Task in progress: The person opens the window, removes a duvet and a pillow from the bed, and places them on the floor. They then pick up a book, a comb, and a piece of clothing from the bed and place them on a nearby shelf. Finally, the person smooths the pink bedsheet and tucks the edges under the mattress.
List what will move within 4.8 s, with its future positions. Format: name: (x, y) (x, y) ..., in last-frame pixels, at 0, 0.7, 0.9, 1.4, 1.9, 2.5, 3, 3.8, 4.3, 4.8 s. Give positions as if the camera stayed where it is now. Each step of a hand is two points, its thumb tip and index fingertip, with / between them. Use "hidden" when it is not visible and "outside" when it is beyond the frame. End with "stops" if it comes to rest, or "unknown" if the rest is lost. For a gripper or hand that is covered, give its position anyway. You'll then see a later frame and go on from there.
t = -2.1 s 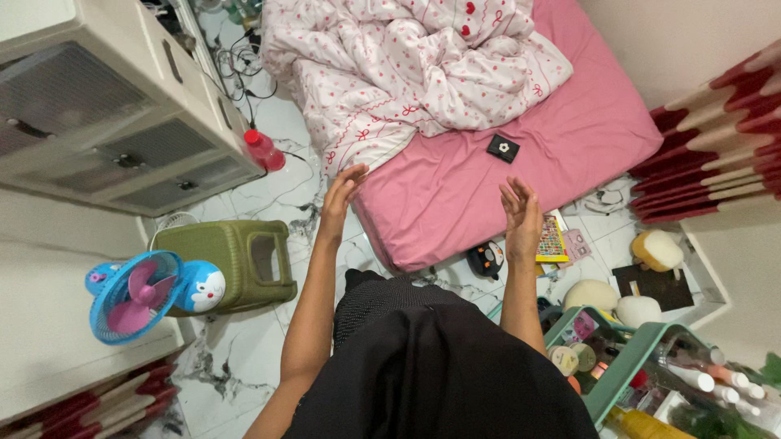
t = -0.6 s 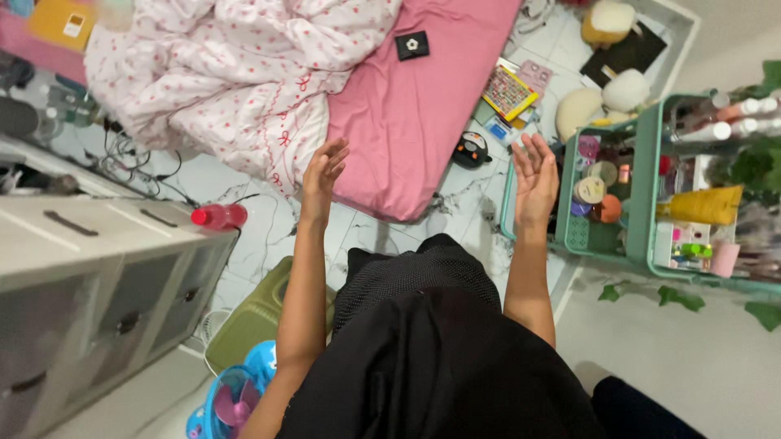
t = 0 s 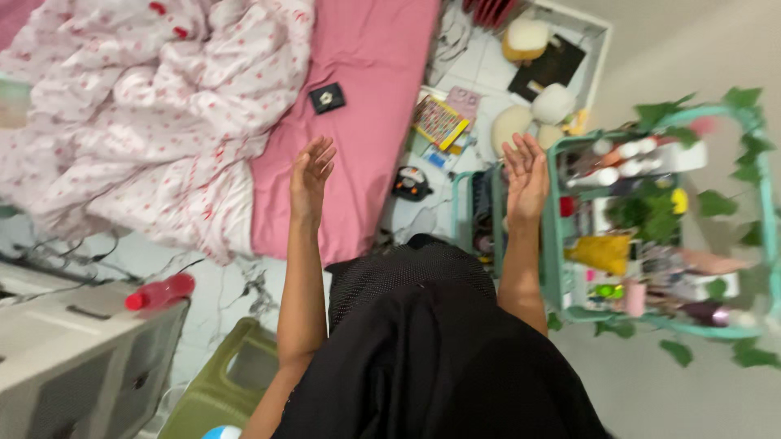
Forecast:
beige and red curtain: (491, 12) (491, 12) (491, 12) (491, 12) outside outside outside outside stops
cream curtain tieback strap: hidden hidden hidden hidden hidden (500, 0) outside outside outside outside
left hand: (304, 156)/(320, 138) (420, 8)/(423, 4) outside outside outside outside outside outside outside outside
right hand: (545, 157)/(528, 137) outside outside outside outside (531, 6)/(530, 5) outside outside outside outside

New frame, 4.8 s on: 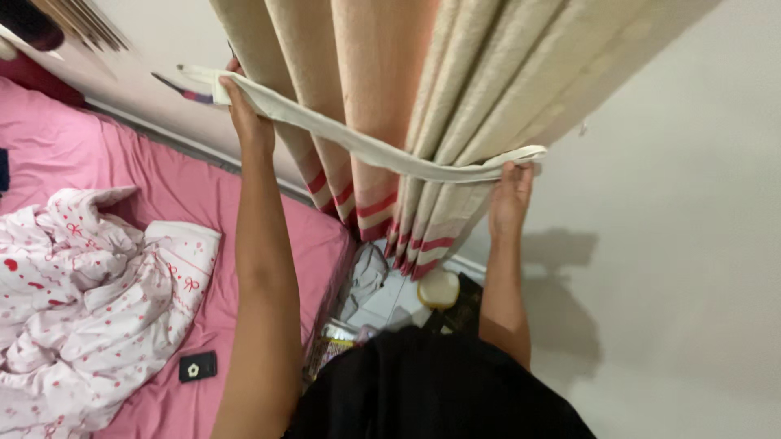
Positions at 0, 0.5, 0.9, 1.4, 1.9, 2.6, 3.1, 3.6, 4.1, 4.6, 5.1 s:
beige and red curtain: (421, 98) (461, 112) (492, 119) (517, 123) (528, 116) (432, 138) (461, 135) (464, 127) (496, 133) (488, 127) (484, 134)
cream curtain tieback strap: (384, 154) (421, 265) (448, 239) (468, 251) (472, 244) (411, 208) (437, 222) (452, 230) (471, 231) (474, 232) (464, 244)
left hand: (224, 87)/(241, 75) (423, 133)/(438, 134) (474, 132)/(490, 129) (506, 136)/(523, 132) (530, 130)/(547, 122) (392, 169)/(407, 164) (447, 145)/(460, 141) (470, 127)/(481, 122) (491, 121)/(498, 118) (491, 122)/(495, 122) (474, 112)/(474, 114)
right hand: (511, 166)/(518, 155) (506, 163)/(505, 153) (565, 166)/(563, 164) (587, 151)/(578, 148) (594, 136)/(587, 132) (447, 196)/(452, 191) (515, 144)/(519, 138) (508, 163)/(507, 143) (579, 137)/(582, 139) (566, 156)/(575, 141) (554, 150)/(553, 148)

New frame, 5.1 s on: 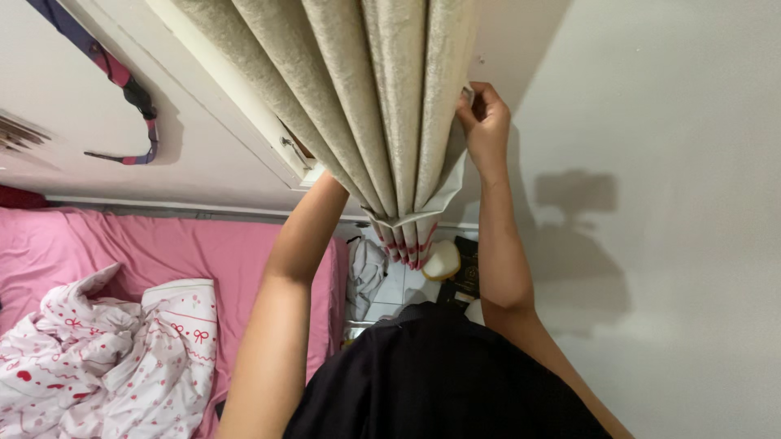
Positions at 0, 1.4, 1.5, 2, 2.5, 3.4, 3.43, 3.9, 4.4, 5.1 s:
beige and red curtain: (372, 104) (354, 86) (353, 85) (349, 85) (355, 79) (377, 103) stops
cream curtain tieback strap: (421, 215) (374, 176) (374, 178) (359, 177) (365, 173) (416, 152) stops
wood-framed stained glass window: (298, 146) (298, 146) (298, 146) (298, 146) (298, 146) (298, 146) (298, 146) (298, 146) (307, 23) (310, 26)
left hand: (365, 84)/(368, 86) (467, 105)/(459, 103) (467, 108)/(460, 102) (450, 96)/(441, 95) (483, 61)/(472, 64) (334, 197)/(328, 179) (323, 203)/(316, 185) (269, 218)/(258, 202) (264, 97)/(263, 82) (254, 87)/(260, 80)
right hand: (457, 94)/(458, 92) (485, 109)/(482, 98) (482, 110)/(475, 97) (484, 110)/(491, 109) (488, 57)/(493, 55) (398, 167)/(397, 151) (391, 171)/(390, 156) (333, 197)/(334, 191) (346, 163)/(345, 163) (343, 161)/(343, 165)

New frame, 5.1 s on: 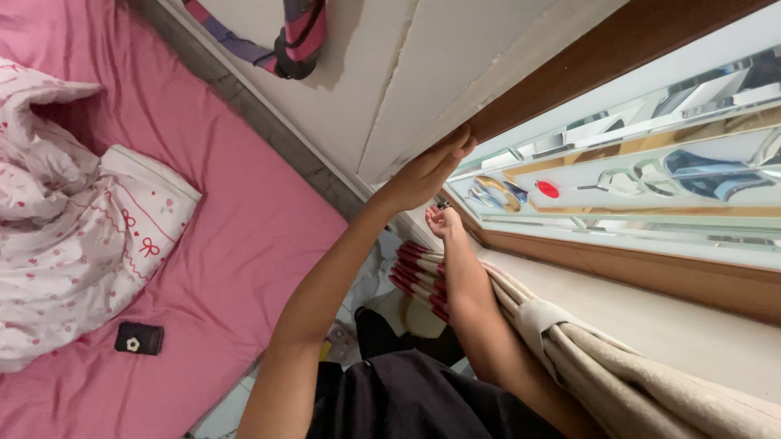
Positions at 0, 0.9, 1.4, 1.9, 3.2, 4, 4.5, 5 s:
wood-framed stained glass window: (622, 177) (654, 139) (691, 117) (687, 118) (460, 172) hidden hidden hidden
left hand: (458, 152)/(466, 131) (510, 84)/(506, 99) (549, 60)/(530, 49) (542, 67)/(536, 60) outside unknown
right hand: (436, 204)/(432, 206) (425, 160)/(426, 159) (433, 141)/(436, 133) (448, 143)/(447, 137) (66, 99)/(57, 93) outside outside outside

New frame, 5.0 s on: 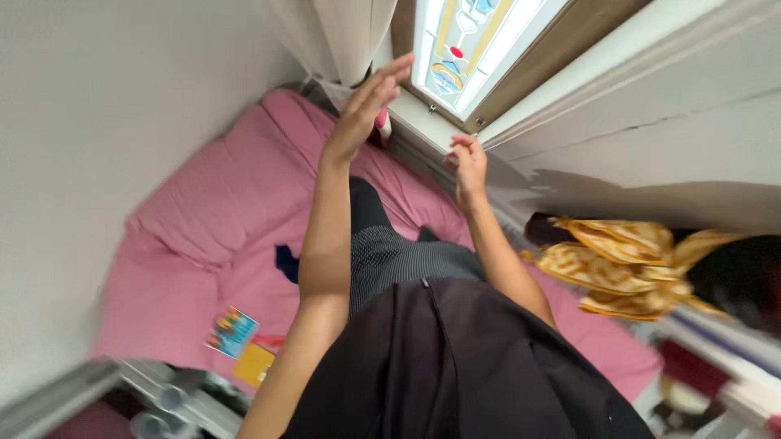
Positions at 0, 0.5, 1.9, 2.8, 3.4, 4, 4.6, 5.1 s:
wood-framed stained glass window: (470, 43) (470, 43) (529, 17) (532, 18) (525, 29) (528, 48) (528, 48) hidden
left hand: (388, 79)/(404, 57) outside outside outside (493, 24)/(493, 10) (314, 170)/(318, 159) (198, 234)/(210, 224) (194, 165)/(204, 158)
right hand: (457, 147)/(456, 139) (505, 82)/(509, 78) (473, 136)/(478, 132) (509, 108)/(520, 102) (477, 125)/(493, 110) (403, 127)/(403, 107) (323, 134)/(316, 117) (325, 51)/(316, 43)

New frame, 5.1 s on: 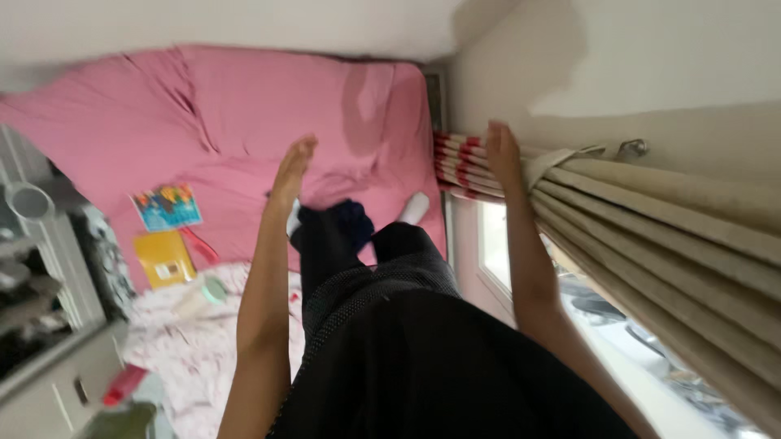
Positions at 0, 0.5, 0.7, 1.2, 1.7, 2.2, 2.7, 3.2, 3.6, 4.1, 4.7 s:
drink bottle with blue cap: hidden hidden hidden hidden (442, 104) (393, 102) (236, 149) (127, 323) (71, 328) outside (40, 438)
translucent plastic bag: hidden hidden hidden hidden (449, 82) (378, 53) (179, 211) (116, 324) (121, 388) (29, 417) outside
left hand: (300, 139)/(314, 129) (382, 114)/(388, 112) (396, 116)/(400, 115) (394, 81)/(388, 69) (390, 91)/(382, 79) (372, 99)/(366, 80) (152, 270)/(161, 263) (145, 336)/(126, 340) (105, 391)/(118, 395) outside/(14, 434) outside
right hand: (494, 133)/(494, 118) (490, 103)/(485, 102) (470, 105)/(462, 107) (424, 108)/(428, 105) (437, 105)/(447, 87) (383, 103)/(382, 61) (209, 135)/(207, 103) (121, 325)/(97, 306) (68, 328)/(57, 308) outside (48, 423)/(35, 435)

